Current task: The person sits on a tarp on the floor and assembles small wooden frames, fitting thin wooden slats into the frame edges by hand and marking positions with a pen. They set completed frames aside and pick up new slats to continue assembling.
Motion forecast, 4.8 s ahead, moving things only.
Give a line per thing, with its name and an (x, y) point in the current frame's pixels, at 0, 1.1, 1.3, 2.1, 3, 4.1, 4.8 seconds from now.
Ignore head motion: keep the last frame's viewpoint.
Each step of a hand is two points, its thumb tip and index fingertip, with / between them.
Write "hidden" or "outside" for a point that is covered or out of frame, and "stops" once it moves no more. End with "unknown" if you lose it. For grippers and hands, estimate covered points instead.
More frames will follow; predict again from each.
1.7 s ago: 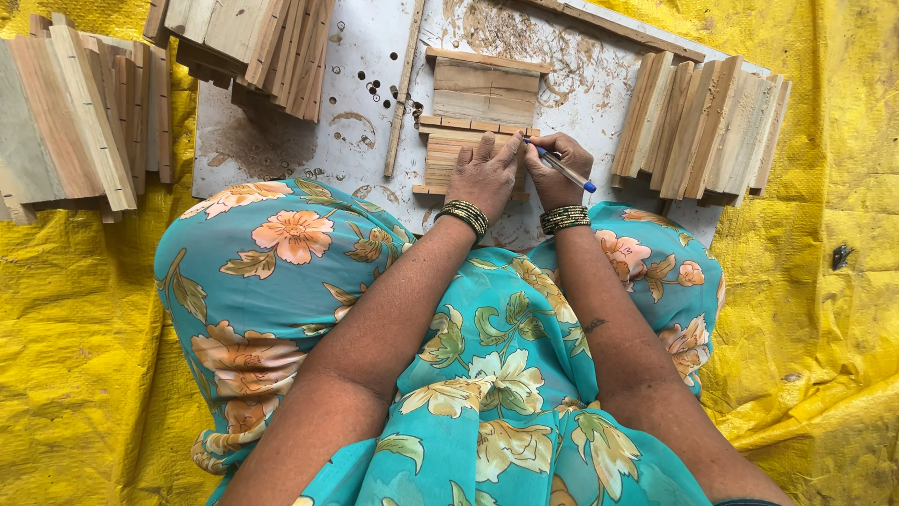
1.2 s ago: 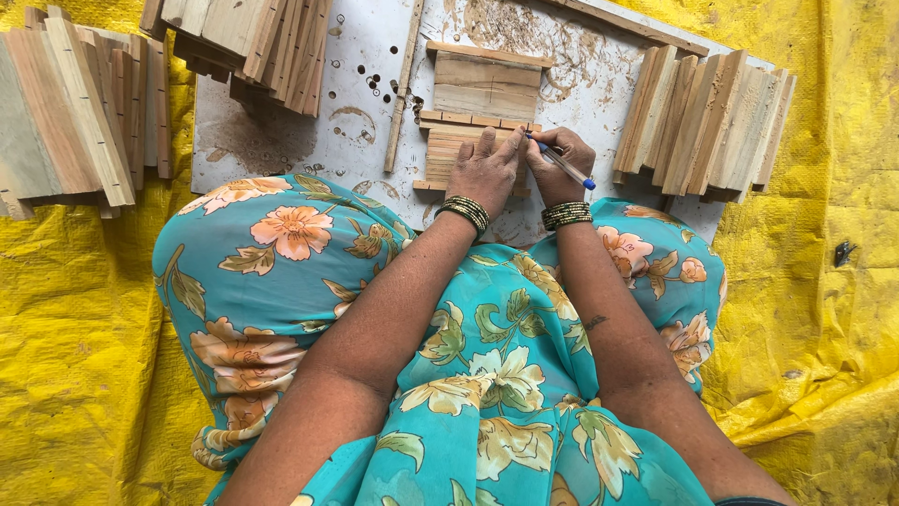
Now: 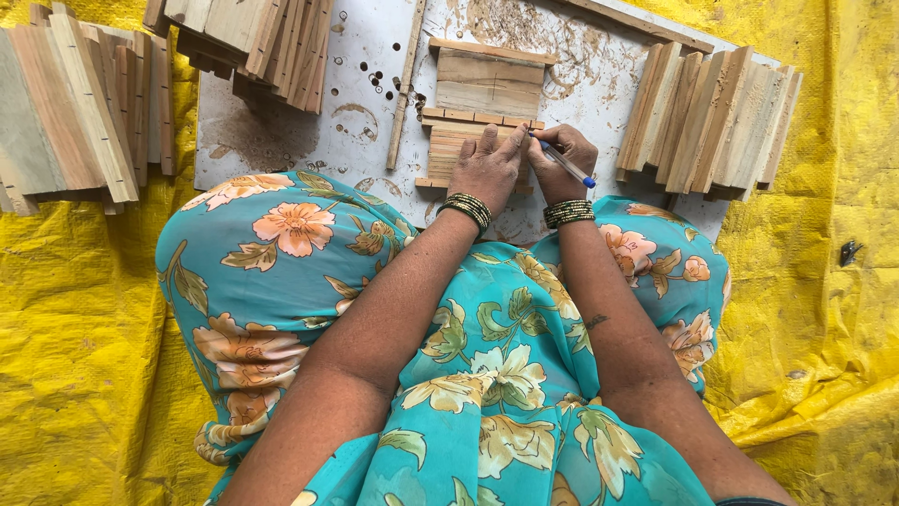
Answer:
ballpoint pen with blue ends: (560, 159) (546, 157) (541, 155) (537, 160) (534, 161) (531, 166) (559, 158)
left hand: (506, 169)/(521, 137) (488, 148)/(499, 127) (483, 153)/(498, 132) (479, 151)/(500, 126) (479, 150)/(496, 130) (480, 150)/(498, 127) (438, 122)/(445, 86)
right hand: (533, 139)/(537, 137) (514, 134)/(518, 132) (513, 135)/(515, 132) (505, 140)/(510, 135) (505, 137)/(511, 133) (501, 139)/(510, 136) (532, 127)/(531, 118)

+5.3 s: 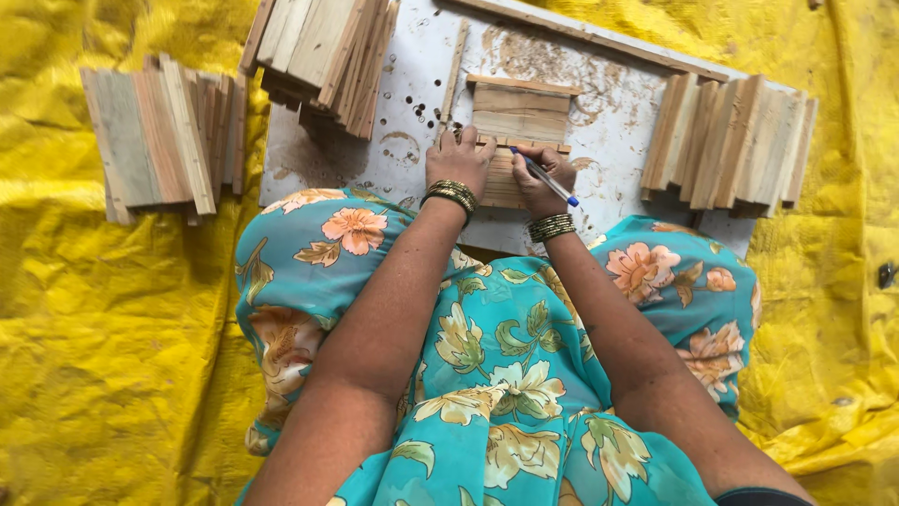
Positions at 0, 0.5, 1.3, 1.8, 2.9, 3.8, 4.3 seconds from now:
ballpoint pen with blue ends: (545, 177) (538, 185) (536, 187) (536, 186) (535, 190) (543, 187) (527, 179)
left hand: (478, 161)/(493, 137) (483, 169)/(501, 151) (480, 177)/(500, 155) (481, 178)/(501, 153) (480, 180)/(499, 154) (476, 174)/(499, 149) (463, 165)/(474, 140)
right hand: (518, 156)/(521, 150) (513, 163)/(518, 157) (511, 167)/(516, 161) (510, 165)/(516, 159) (510, 168)/(514, 163) (516, 163)/(518, 158) (497, 158)/(501, 151)

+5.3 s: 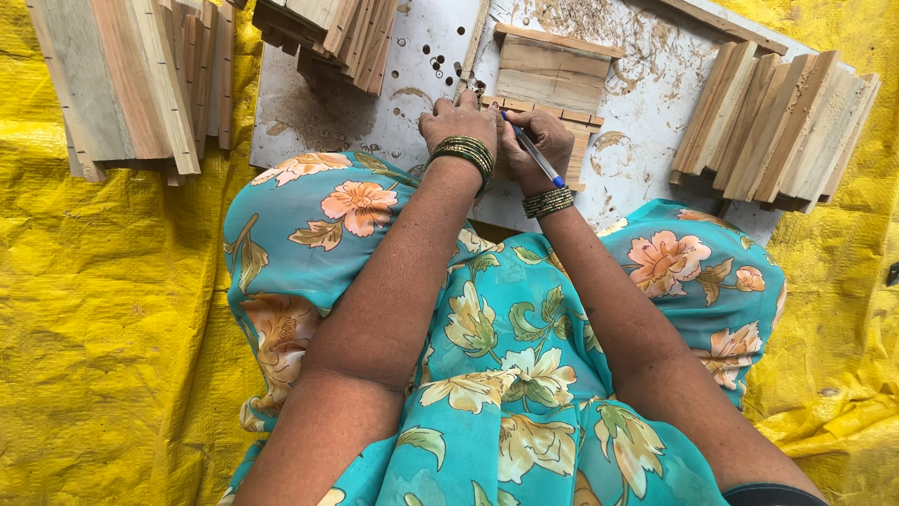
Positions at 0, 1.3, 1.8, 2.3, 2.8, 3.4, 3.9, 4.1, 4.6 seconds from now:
ballpoint pen with blue ends: (532, 149) (534, 148) (535, 146) (534, 145) (623, 136) (627, 129) (674, 156) (690, 169) (689, 183)
wooden panel with dark-marked rail: (552, 74) (552, 74) (552, 74) (552, 74) (552, 74) (542, 58) (567, 59) (569, 78) (544, 50)
left hand: (483, 131)/(488, 113) (486, 129)/(489, 113) (489, 130)/(490, 113) (489, 128)/(489, 116) (479, 86)/(462, 92) (461, 90)/(465, 83) (511, 83)/(506, 79) (508, 69)/(507, 70) (462, 58)/(461, 57)
right hand: (505, 123)/(510, 119) (506, 122)/(512, 117) (503, 119)/(513, 118) (501, 119)/(513, 118) (604, 95)/(610, 82) (618, 86)/(604, 75) (674, 107)/(661, 95) (698, 129)/(680, 114) (693, 137)/(678, 120)

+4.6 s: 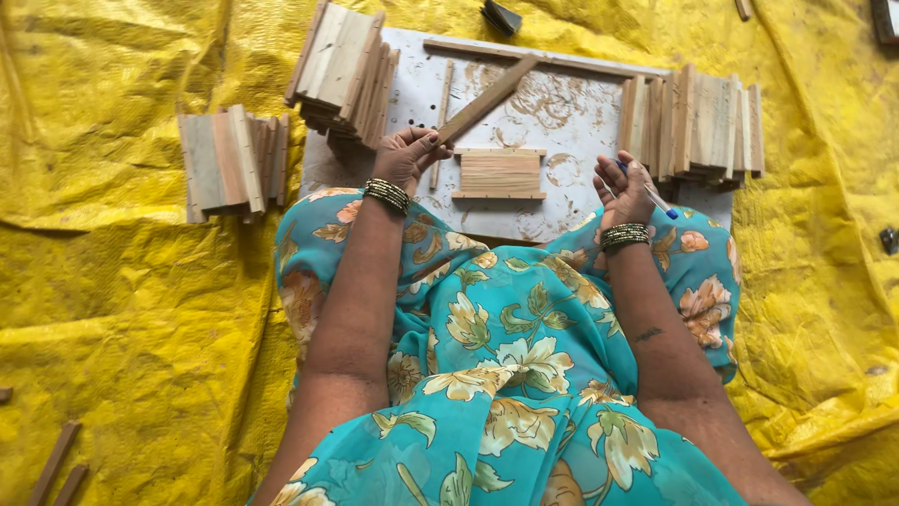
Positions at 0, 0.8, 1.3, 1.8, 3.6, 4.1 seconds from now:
ballpoint pen with blue ends: (649, 193) (598, 180) (582, 174) (581, 177) (664, 174) hidden
wooden panel with dark-marked rail: (485, 101) (508, 121) (502, 128) (500, 134) (503, 122) (503, 122)
reddish wooden panel with rails: (500, 174) (500, 174) (500, 174) (500, 174) (303, 120) (119, 285)
left hand: (440, 127)/(440, 128) (464, 147)/(467, 138) (457, 156)/(460, 150) (451, 158)/(458, 152) (238, 141)/(260, 136) (62, 276)/(71, 277)
right hand: (637, 155)/(624, 148) (580, 148)/(573, 141) (560, 147)/(554, 139) (560, 152)/(554, 145) (637, 144)/(622, 137) (755, 167)/(737, 163)

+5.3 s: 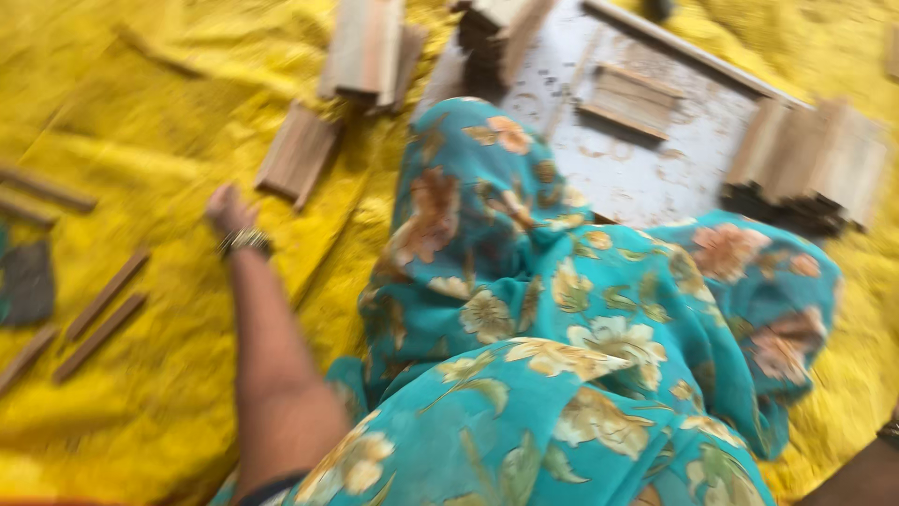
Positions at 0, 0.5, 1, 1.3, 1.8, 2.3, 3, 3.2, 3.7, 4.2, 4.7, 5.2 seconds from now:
ballpoint pen with blue ends: hidden outside outside outside outside outside (795, 228) (788, 222) (864, 244) (856, 297) (856, 300) outside
pale wooden panel with rails: (836, 162) (836, 162) (836, 162) (836, 162) (836, 162) (836, 162) (802, 168) (800, 167) (847, 166) (896, 259) (888, 268) outside
left hand: (223, 155)/(221, 154) (201, 244)/(191, 227) (191, 233)/(183, 217) (180, 272)/(167, 256) (175, 199)/(162, 181) (484, 99)/(493, 68) (493, 116)/(499, 105) (491, 123)/(498, 116) (489, 124)/(493, 117) (468, 111)/(475, 101) stops

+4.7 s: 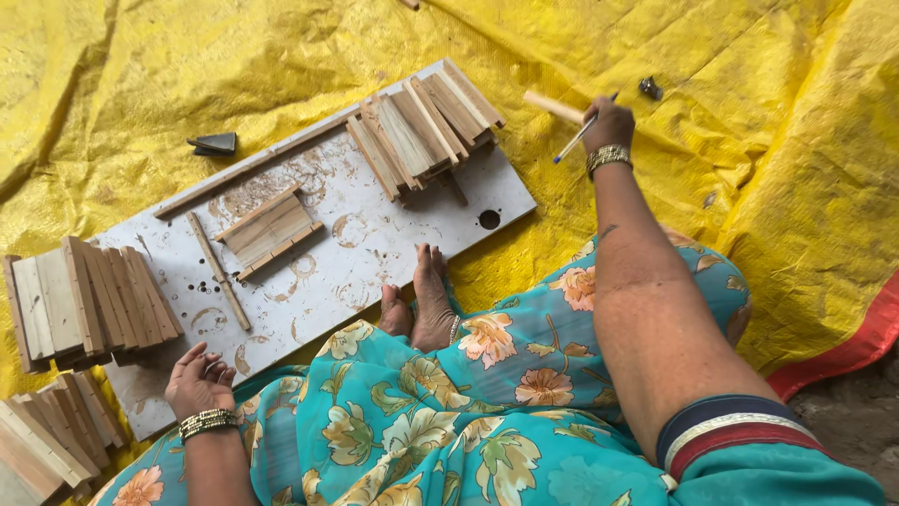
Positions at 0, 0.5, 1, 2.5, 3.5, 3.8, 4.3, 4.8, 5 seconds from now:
ballpoint pen with blue ends: (580, 134) (643, 102) (616, 130) (575, 57) (367, 230) (377, 231) (376, 227) (378, 224) (378, 216)
pale wooden panel with rails: (558, 108) (571, 81) (582, 134) (462, 82) (339, 265) stops
left hand: (201, 347)/(199, 335) (199, 350)/(197, 337) (197, 351)/(196, 338) (231, 315)/(234, 304) (326, 299)/(313, 285) (316, 301)/(304, 290) (317, 302)/(306, 291) (309, 301)/(299, 291) (287, 290)/(267, 270)
right hand: (596, 95)/(591, 100) (621, 85)/(637, 88) (627, 123)/(630, 125) (523, 46)/(541, 44) (348, 217)/(351, 210) (360, 225)/(359, 214) (361, 222)/(360, 210) (363, 217)/(362, 206) (370, 210)/(364, 197)

